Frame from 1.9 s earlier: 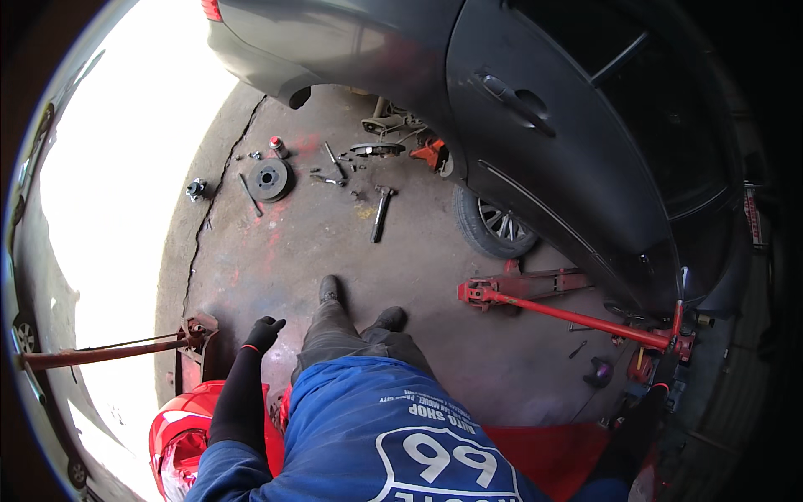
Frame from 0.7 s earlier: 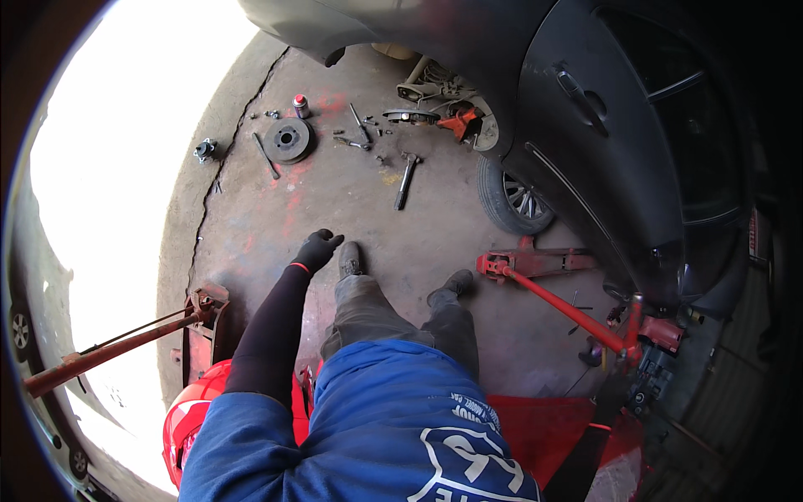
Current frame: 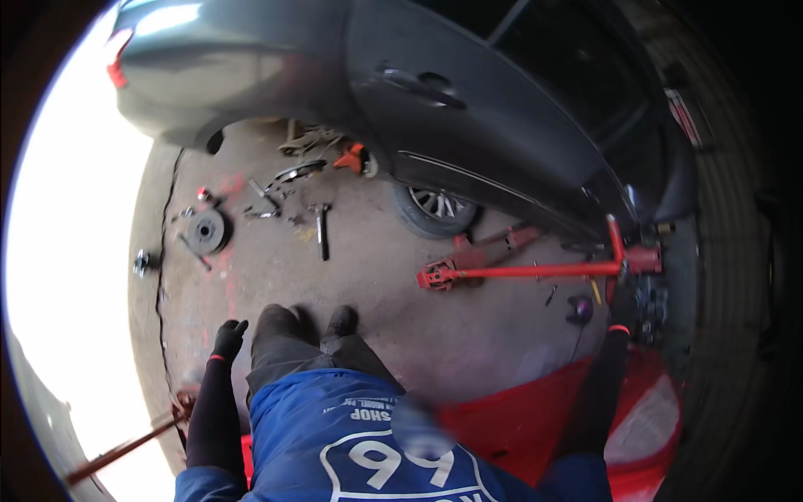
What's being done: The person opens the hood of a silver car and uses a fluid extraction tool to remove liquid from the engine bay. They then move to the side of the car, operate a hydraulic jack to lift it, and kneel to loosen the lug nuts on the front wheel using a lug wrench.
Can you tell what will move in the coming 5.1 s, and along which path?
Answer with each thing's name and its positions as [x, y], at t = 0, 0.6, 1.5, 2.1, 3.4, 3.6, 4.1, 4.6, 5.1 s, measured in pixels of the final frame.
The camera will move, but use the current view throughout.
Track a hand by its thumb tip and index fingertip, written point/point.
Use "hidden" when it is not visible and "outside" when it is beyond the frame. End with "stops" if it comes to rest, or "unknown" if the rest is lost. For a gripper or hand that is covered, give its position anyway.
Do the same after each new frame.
red floor jack T-handle: [540, 271] [376, 340] [568, 263] [581, 287] [582, 312] [584, 287] [589, 268] [558, 324] [515, 340]
left hand: [246, 322]/[243, 328] [220, 274]/[210, 278] [311, 285]/[302, 288] [366, 285]/[358, 277] [595, 310]/[599, 291] [630, 271]/[627, 259] [632, 258]/[632, 243] [557, 322]/[562, 304] [488, 355]/[502, 339]
right hand: [610, 283]/[623, 273] [311, 395]/[336, 400] [630, 244]/[632, 256] [608, 271]/[611, 281] [583, 364]/[607, 369] [560, 387]/[572, 393] [466, 398]/[471, 403] [435, 380]/[440, 385] [366, 386]/[367, 391]

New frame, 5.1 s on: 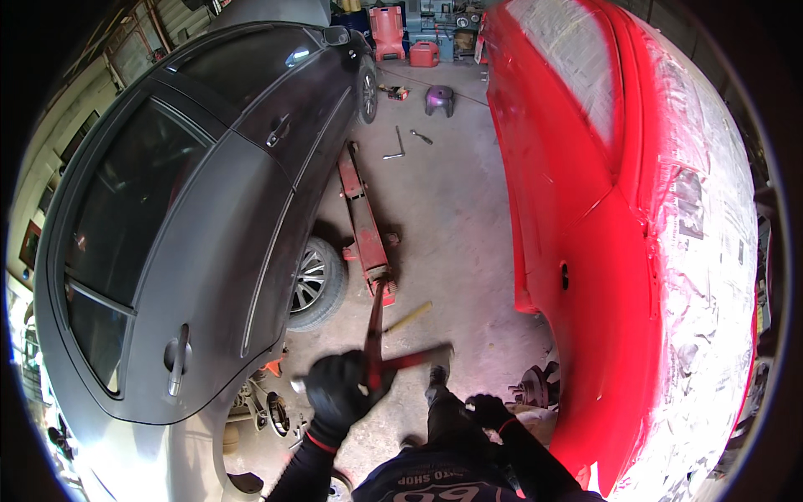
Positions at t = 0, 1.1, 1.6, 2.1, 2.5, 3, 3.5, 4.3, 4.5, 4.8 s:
red floor jack T-handle: [374, 333] [355, 106] hidden hidden hidden hidden hidden [362, 146] stops
left hand: [386, 369]/[363, 360] [315, 98]/[300, 100] [351, 116]/[344, 122] [359, 120]/[357, 124] [386, 70]/[383, 75] [387, 94]/[385, 101] [404, 87]/[404, 90] [405, 152]/[405, 154] [419, 151]/[418, 155] [411, 143]/[412, 145]
right hand: [458, 411]/[467, 404] [435, 174]/[441, 179] [455, 120]/[462, 127] [467, 109]/[472, 113] [454, 90]/[460, 94] [442, 98]/[448, 100] [442, 109]/[443, 113] [397, 97]/[396, 98] [397, 88]/[396, 91] [394, 59]/[390, 63]

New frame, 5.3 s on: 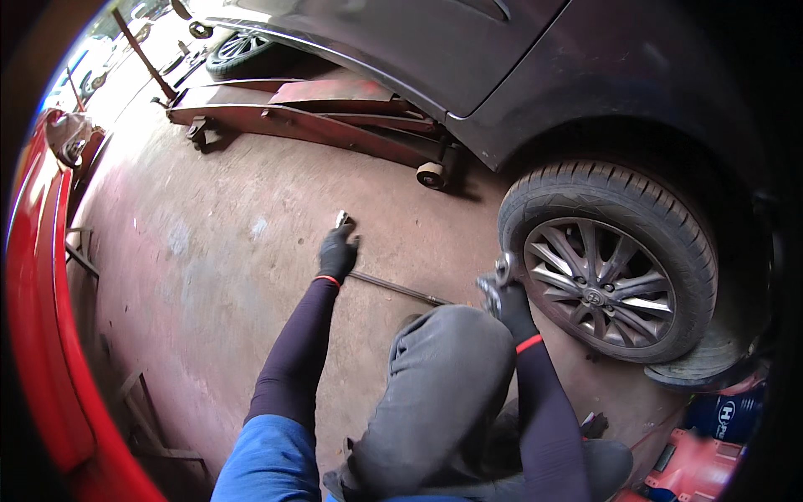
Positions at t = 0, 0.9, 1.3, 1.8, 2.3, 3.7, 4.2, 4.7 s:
black-handled ratchet wrench: [497, 286] [536, 368] [620, 374] [648, 424] [611, 400] [594, 373] [562, 350] [568, 353]
chrome socket extension: [341, 231] [294, 304] [529, 214] [615, 312] [584, 315] [594, 305] [581, 306] [583, 305]
left hand: [362, 241]/[354, 232] [315, 308]/[311, 318] [528, 209]/[543, 221] [612, 296]/[602, 307] [587, 304]/[576, 317] [597, 316]/[575, 308] [601, 302]/[579, 291] [587, 296]/[572, 285]
right hand: [483, 288]/[483, 290] [513, 366]/[518, 365] [592, 341]/[579, 335] [598, 387]/[619, 360] [568, 360]/[582, 346] [552, 334]/[566, 329] [546, 319]/[549, 320] [549, 316]/[551, 317]

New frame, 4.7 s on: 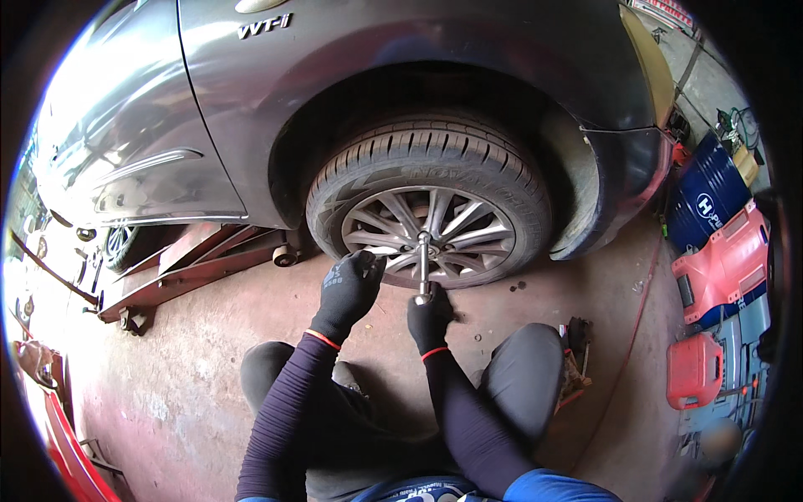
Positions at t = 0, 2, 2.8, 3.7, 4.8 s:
black-handled ratchet wrench: [428, 307] [435, 305] [450, 316] [443, 317] [418, 295]
chrome socket extension: [424, 264] [429, 282] [427, 282] [447, 281] [447, 268]
left hand: [382, 261]/[372, 262] [399, 250]/[395, 244] [402, 254]/[396, 253] [402, 234]/[396, 233] [390, 227]/[386, 220]
right hand: [408, 292]/[413, 291] [417, 310]/[422, 301] [415, 310]/[426, 303] [429, 311]/[444, 304] [445, 291]/[440, 286]

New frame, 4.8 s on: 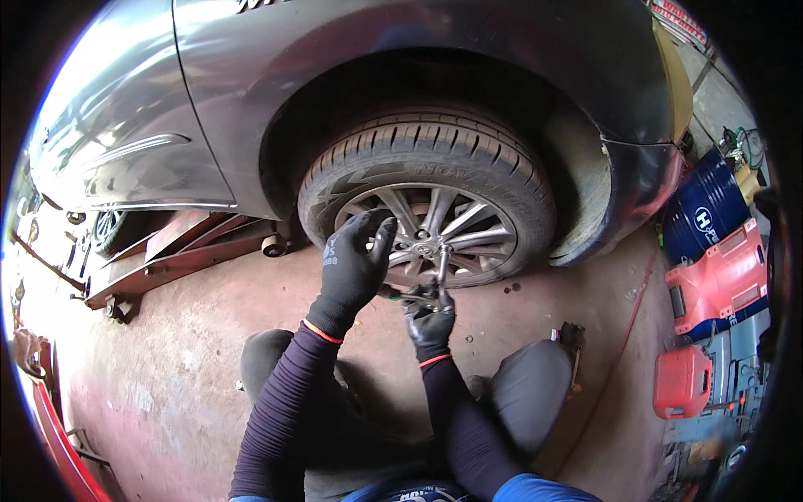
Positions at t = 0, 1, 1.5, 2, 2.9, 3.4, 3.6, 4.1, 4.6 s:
black-handled ratchet wrench: [414, 299] [399, 312] [394, 306] [396, 313] [448, 352] [537, 346] hidden hidden hidden
chrome socket extension: [443, 269] [407, 272] [407, 273] [400, 273] [393, 266] [397, 261] [398, 260] [399, 261] [408, 257]
left hand: [389, 226]/[384, 219] [339, 237]/[335, 227] [349, 248]/[348, 234] [379, 272]/[370, 270] [396, 273]/[399, 291] [402, 270]/[400, 279] [405, 275]/[397, 279] [406, 274]/[405, 276] [415, 269]/[412, 272]
right hand: [440, 292]/[435, 286] [395, 299]/[403, 291] [389, 299]/[392, 289] [385, 311]/[396, 297] [405, 349]/[413, 342] [409, 299]/[397, 307] [391, 294]/[384, 303] [393, 294]/[388, 297] [405, 293]/[398, 290]

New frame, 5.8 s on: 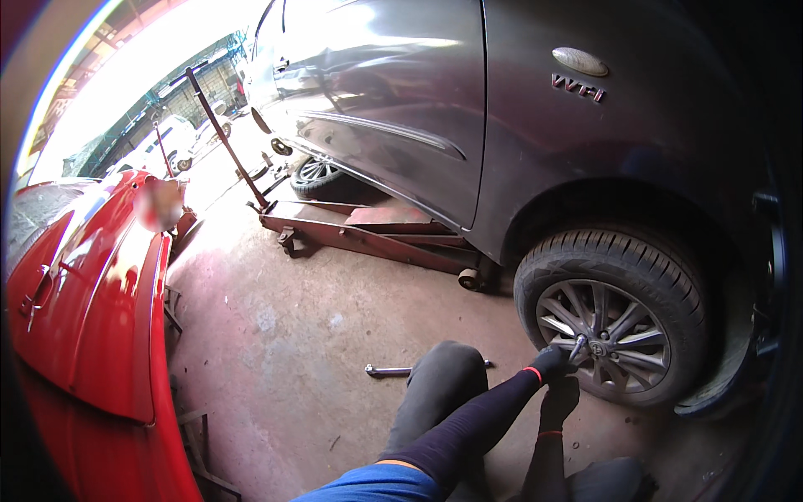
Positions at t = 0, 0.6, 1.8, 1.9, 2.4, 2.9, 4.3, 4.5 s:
chrome socket extension: [577, 349] [576, 348] [577, 350] [576, 349] [571, 348] [568, 348] [569, 349] [552, 380]
left hand: [574, 366]/[569, 364] [577, 366]/[571, 368] [574, 370]/[567, 367] [572, 368]/[564, 366] [567, 360]/[562, 366] [563, 365]/[557, 365] [558, 372]/[555, 369] [563, 366]/[565, 365]
right hand: [553, 375]/[554, 381] [558, 377]/[550, 374] [553, 379]/[556, 386] [554, 378]/[552, 385] [550, 379]/[546, 376] [550, 376]/[545, 379] [552, 375]/[544, 378] [543, 387]/[538, 391]

